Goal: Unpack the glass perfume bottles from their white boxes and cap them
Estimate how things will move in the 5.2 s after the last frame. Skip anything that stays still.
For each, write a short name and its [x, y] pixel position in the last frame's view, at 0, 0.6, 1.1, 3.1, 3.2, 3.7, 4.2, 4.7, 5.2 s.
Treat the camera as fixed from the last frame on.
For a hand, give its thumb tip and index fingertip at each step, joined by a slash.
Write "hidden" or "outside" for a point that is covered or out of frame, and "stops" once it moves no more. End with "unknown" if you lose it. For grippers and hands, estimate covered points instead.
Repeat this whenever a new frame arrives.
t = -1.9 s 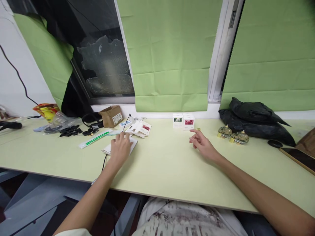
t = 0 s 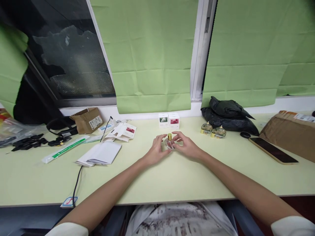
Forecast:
yellow bottle cap: [170, 136] [168, 139] [170, 140] [180, 139] [180, 140] hidden hidden hidden hidden
left hand: [171, 150]/[168, 136] [171, 150]/[167, 148] [173, 151]/[169, 150] [173, 151]/[170, 147] [172, 150]/[171, 146] [169, 145]/[169, 144] [171, 146]/[169, 148] stops
right hand: [174, 144]/[172, 134] [173, 144]/[170, 136] [171, 146]/[169, 139] [181, 143]/[180, 140] [180, 141]/[176, 133] [176, 142]/[167, 134] [176, 142]/[171, 140] [173, 146]/[172, 146] [172, 147]/[174, 147]

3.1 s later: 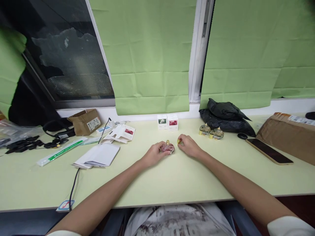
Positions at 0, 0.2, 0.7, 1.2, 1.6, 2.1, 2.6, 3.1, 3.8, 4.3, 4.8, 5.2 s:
small gold bottle stopper: [168, 142] [167, 142] [165, 138] [171, 142] hidden hidden hidden [180, 139] [181, 136] [181, 135] [184, 140] [184, 141]
left hand: [172, 152]/[169, 149] [171, 152]/[170, 148] [168, 147]/[168, 146] [170, 148]/[168, 150] [170, 150]/[169, 151] [170, 150]/[168, 152] [170, 151]/[170, 151] [166, 146]/[167, 145] [166, 146]/[167, 143] [167, 146]/[167, 142] [166, 146]/[166, 143] [168, 149]/[168, 144]
right hand: [180, 144]/[178, 141] [178, 142]/[175, 135] [174, 143]/[166, 135] [175, 143]/[170, 142] [172, 147]/[171, 148] [171, 149]/[173, 148] [173, 147]/[174, 148] [181, 133]/[179, 134] [181, 132]/[180, 134] [181, 132]/[181, 133] [186, 141]/[183, 140] [179, 139]/[177, 138]

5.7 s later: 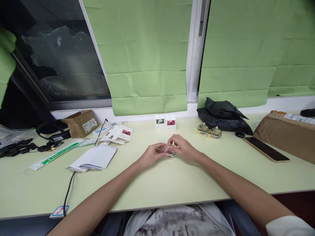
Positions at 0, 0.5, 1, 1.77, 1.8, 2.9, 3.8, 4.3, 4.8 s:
glass perfume bottle with pink petals: [169, 150] [193, 129] [197, 131] stops
left hand: [170, 155]/[169, 148] [161, 143]/[163, 141] [161, 143]/[163, 141] [161, 144]/[163, 142] [161, 144]/[163, 142] [161, 144]/[163, 142] [159, 147]/[159, 144] stops
right hand: [169, 146]/[168, 146] [193, 126]/[194, 126] [199, 127]/[200, 127] [199, 127]/[200, 126] [199, 127]/[200, 126] [183, 142]/[181, 141] [179, 137]/[176, 137] [177, 140]/[175, 141] [181, 138]/[179, 139]

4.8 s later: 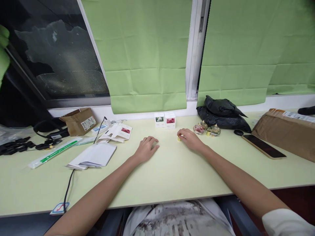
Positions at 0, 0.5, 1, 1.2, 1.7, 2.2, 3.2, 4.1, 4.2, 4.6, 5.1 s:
yellow bottle cap: [179, 138] [192, 133] stops
small gold bottle stopper: [181, 136] hidden hidden hidden hidden [197, 134] stops
white box with red flower picture: [170, 121] [170, 121] [170, 121] [170, 121] [170, 121] [170, 121] [170, 121] [170, 121] [169, 121] [169, 123] [165, 127]
right hand: [181, 136]/[178, 137] [194, 131]/[192, 131] [195, 130]/[193, 130] [197, 128]/[195, 129] [199, 136]/[196, 133] [200, 136]/[198, 136] [181, 136]/[179, 128] [173, 127]/[176, 119] [172, 127]/[175, 121] [171, 127]/[174, 124] [168, 132]/[169, 129]

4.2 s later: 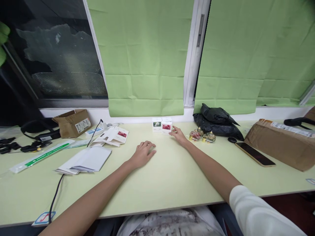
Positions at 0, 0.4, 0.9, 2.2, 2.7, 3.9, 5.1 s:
white box with red flower picture: [167, 127] [167, 128] [162, 133] [160, 147] stops
right hand: [169, 133]/[172, 127] [168, 133]/[171, 130] [165, 137]/[166, 135] [165, 153]/[160, 144] [165, 154]/[161, 146] stops

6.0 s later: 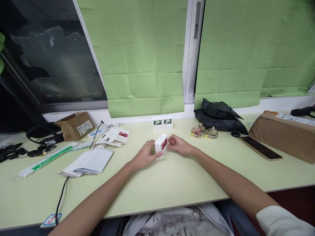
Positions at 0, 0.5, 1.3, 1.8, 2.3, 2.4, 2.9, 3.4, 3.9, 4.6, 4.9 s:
left hand: [162, 153]/[161, 146] [164, 155]/[160, 147] [158, 152]/[161, 141] [160, 154]/[160, 137] [162, 153]/[160, 134] [165, 153]/[161, 135] [167, 155]/[163, 138] [167, 156]/[164, 138] [163, 150]/[157, 135] stops
right hand: [167, 148]/[168, 142] [166, 141]/[167, 144] [168, 141]/[167, 138] [168, 142]/[167, 138] [167, 143]/[167, 139] [167, 144]/[167, 140] [166, 146]/[165, 142] [168, 148]/[163, 142] [172, 141]/[165, 138] [168, 140]/[167, 145] [166, 141]/[165, 138]

